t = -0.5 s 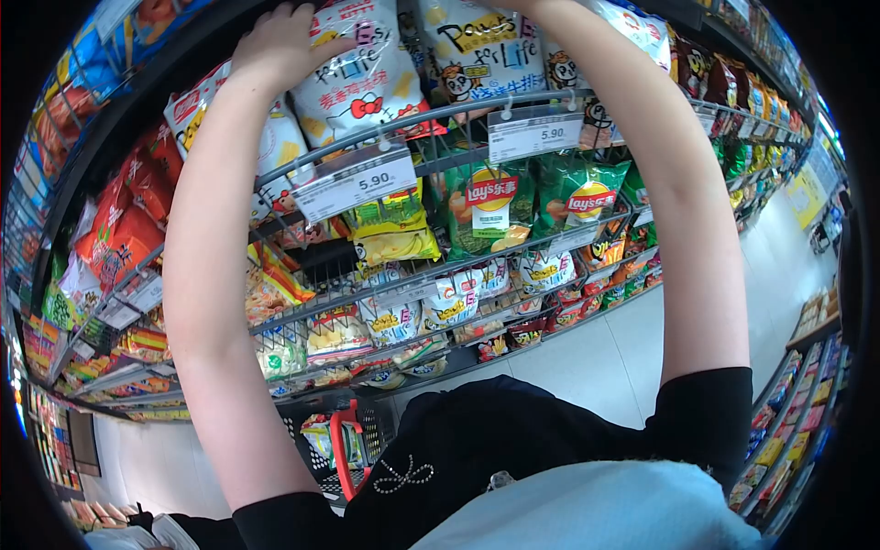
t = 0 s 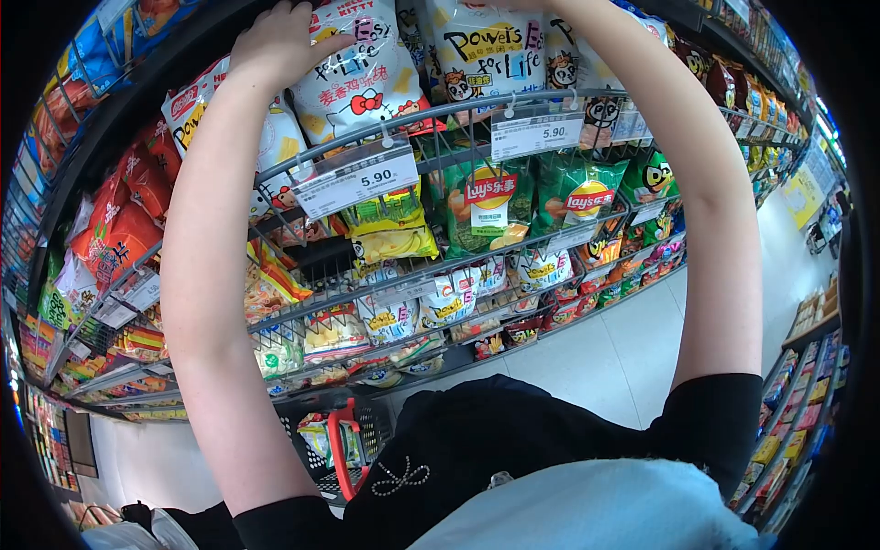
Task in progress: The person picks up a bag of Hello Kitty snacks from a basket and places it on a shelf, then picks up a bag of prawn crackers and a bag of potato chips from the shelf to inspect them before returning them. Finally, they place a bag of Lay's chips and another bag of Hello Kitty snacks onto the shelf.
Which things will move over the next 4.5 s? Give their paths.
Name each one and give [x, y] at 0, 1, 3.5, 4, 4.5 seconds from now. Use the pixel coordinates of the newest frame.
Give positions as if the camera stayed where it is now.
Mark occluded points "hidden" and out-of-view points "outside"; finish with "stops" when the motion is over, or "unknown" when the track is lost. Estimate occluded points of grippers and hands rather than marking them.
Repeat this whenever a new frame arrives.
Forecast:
white Hello Kitty snack bag: [270, 137] [270, 137] hidden [248, 128] hidden

